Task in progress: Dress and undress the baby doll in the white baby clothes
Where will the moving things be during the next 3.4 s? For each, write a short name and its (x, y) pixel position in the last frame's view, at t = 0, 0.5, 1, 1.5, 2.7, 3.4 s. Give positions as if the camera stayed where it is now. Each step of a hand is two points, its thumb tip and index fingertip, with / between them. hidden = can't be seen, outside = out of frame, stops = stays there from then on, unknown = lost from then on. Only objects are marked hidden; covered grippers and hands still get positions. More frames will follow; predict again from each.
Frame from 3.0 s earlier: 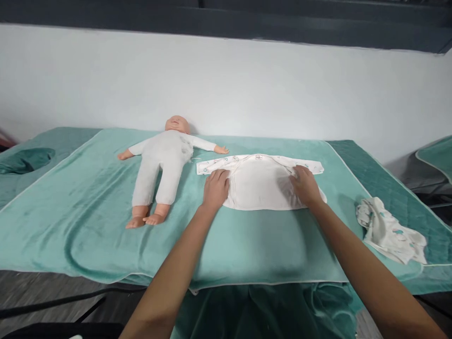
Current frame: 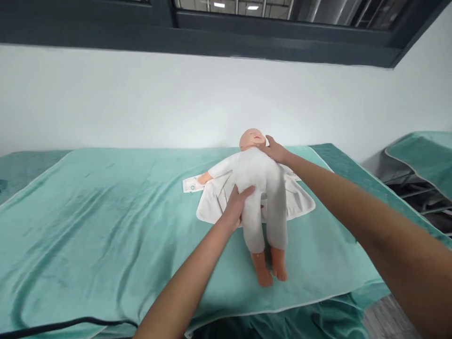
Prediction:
white long-sleeved baby wrap shirt: (247, 198) (247, 198) (250, 200) (252, 199) (253, 196) (260, 196)
left hand: (255, 185)/(250, 179) (235, 177)/(241, 184) (230, 183)/(230, 182) (213, 179)/(214, 184) (214, 179)/(215, 182) (226, 162)/(227, 167)
right hand: (255, 145)/(266, 136) (245, 153)/(245, 142) (219, 175)/(221, 171) (219, 174)/(222, 174) (250, 159)/(247, 157) (273, 165)/(271, 159)

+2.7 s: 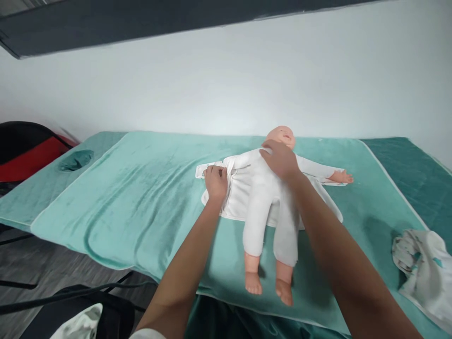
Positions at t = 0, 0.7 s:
left hand: (224, 169)/(225, 172) (235, 153)/(236, 158)
right hand: (263, 153)/(261, 149) (292, 162)/(293, 154)

